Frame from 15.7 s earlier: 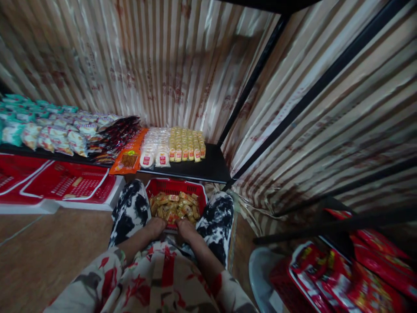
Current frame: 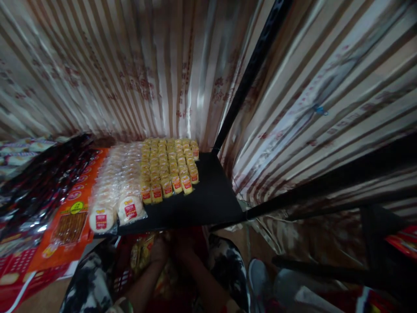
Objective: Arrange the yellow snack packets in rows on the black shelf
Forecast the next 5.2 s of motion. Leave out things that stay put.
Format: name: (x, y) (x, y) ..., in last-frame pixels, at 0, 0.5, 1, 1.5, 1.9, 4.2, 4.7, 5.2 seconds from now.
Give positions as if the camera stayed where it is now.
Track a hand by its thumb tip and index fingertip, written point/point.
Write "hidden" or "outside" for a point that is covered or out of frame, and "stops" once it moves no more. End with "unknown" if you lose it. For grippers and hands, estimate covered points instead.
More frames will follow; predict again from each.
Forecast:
yellow snack packet: hidden (164, 250) (166, 269) (203, 214) (219, 175) (197, 157) (196, 154) (196, 154)
left hand: (166, 239)/(166, 238) (158, 251)/(160, 243) (158, 253)/(166, 241) (195, 207)/(194, 193) (219, 184)/(218, 172) unknown
right hand: (172, 240)/(168, 237) (169, 256)/(165, 239) (168, 269)/(165, 254) (204, 218)/(203, 208) (220, 183)/(218, 176) (202, 166)/(195, 160) unknown

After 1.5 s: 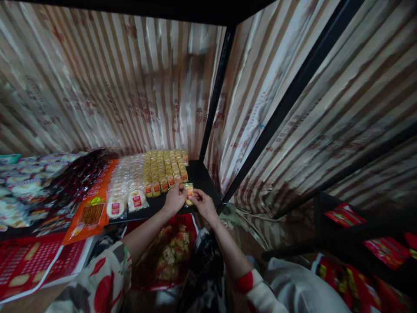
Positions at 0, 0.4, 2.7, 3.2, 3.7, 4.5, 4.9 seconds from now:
yellow snack packet: (189, 193) (200, 170) (187, 163) stops
left hand: (184, 190)/(184, 182) (200, 176)/(200, 168) unknown
right hand: (190, 197)/(190, 193) (202, 177)/(202, 173) (192, 169)/(186, 166) unknown

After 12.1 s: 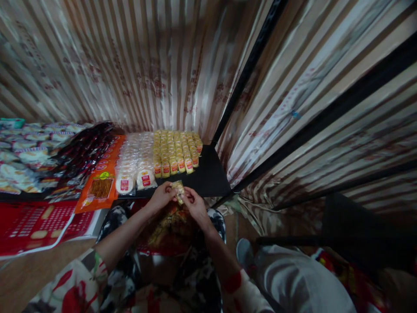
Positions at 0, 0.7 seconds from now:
yellow snack packet: (179, 191) (201, 180)
left hand: (181, 189)/(177, 189) (195, 179)/(194, 177)
right hand: (182, 195)/(183, 188) (209, 184)/(206, 181)

